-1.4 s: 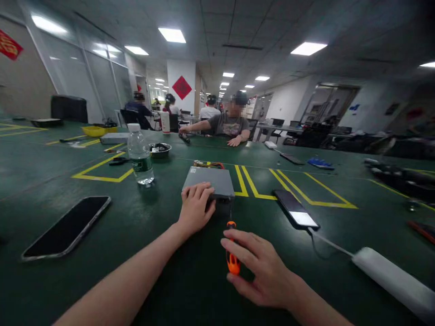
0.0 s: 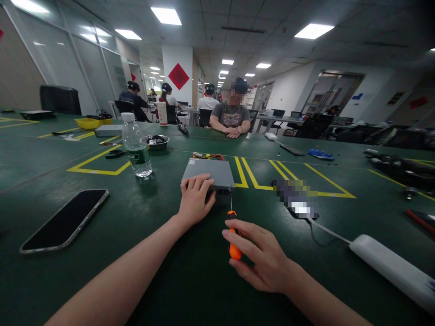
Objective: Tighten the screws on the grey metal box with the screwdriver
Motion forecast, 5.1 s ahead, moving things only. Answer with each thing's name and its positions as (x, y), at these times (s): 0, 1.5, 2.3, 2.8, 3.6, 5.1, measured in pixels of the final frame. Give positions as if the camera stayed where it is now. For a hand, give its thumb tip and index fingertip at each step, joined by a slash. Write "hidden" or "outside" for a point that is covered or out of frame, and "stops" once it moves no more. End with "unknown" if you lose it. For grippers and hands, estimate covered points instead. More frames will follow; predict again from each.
right hand: (234, 262)/(226, 236) (231, 265)/(231, 240) (229, 263)/(228, 237) (228, 263)/(232, 237) (226, 260)/(231, 237) (223, 265)/(225, 240)

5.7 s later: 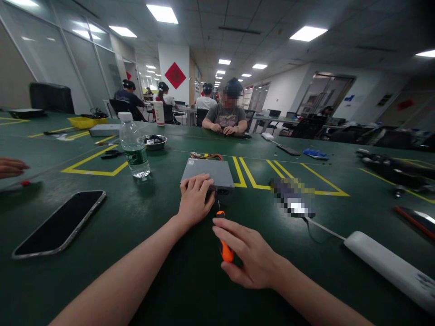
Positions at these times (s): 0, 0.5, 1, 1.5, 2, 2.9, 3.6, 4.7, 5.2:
orange and black screwdriver: (223, 229) (218, 234) (217, 228) (217, 230) (219, 229) (216, 228) stops
right hand: (223, 264)/(215, 234) (217, 268)/(210, 248) (218, 259)/(209, 241) (215, 262)/(210, 241) (211, 264)/(211, 240) (212, 262)/(209, 239) (209, 267)/(211, 240) (209, 262)/(210, 243) (210, 268)/(213, 241)

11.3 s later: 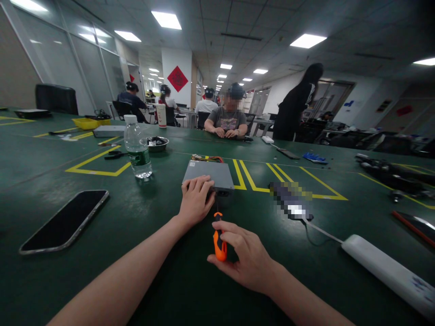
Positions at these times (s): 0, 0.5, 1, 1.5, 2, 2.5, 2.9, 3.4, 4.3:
orange and black screwdriver: (219, 231) (224, 232) (243, 230) (240, 228) (238, 224) (245, 225) (250, 221) (245, 226) (242, 227)
right hand: (215, 257)/(217, 239) (220, 238)/(219, 236) (241, 237)/(238, 238) (237, 235)/(236, 233) (234, 245)/(232, 234) (247, 240)/(241, 232) (246, 234)/(243, 230) (243, 248)/(238, 234) (239, 252)/(242, 237)

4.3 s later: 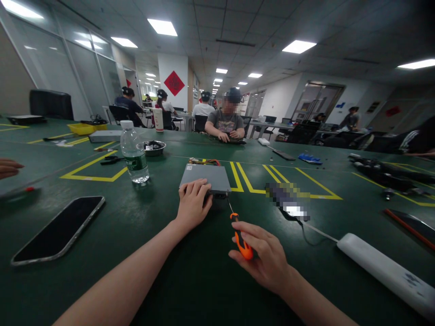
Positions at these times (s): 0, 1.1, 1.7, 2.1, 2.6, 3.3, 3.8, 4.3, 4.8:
orange and black screwdriver: (238, 230) (232, 232) (232, 233) (233, 233) (232, 232) (228, 234) (231, 232) (232, 233) (237, 231)
right hand: (235, 254)/(238, 240) (232, 260)/(228, 241) (235, 258)/(227, 242) (233, 261)/(229, 242) (234, 259)/(227, 240) (224, 263)/(226, 246) (225, 260)/(226, 242) (224, 261)/(230, 246) (233, 242)/(231, 236)

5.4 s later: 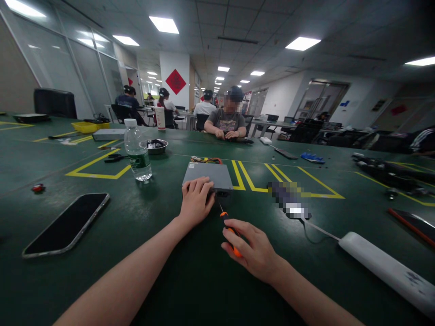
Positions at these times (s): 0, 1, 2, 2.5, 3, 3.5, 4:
orange and black screwdriver: (228, 228) (224, 231) (219, 233) stops
right hand: (227, 244)/(224, 235) (220, 257)/(215, 237) (216, 268)/(215, 241) (222, 264)/(215, 241) (223, 262)/(216, 239) (220, 262)/(214, 241) (221, 263)/(214, 243)

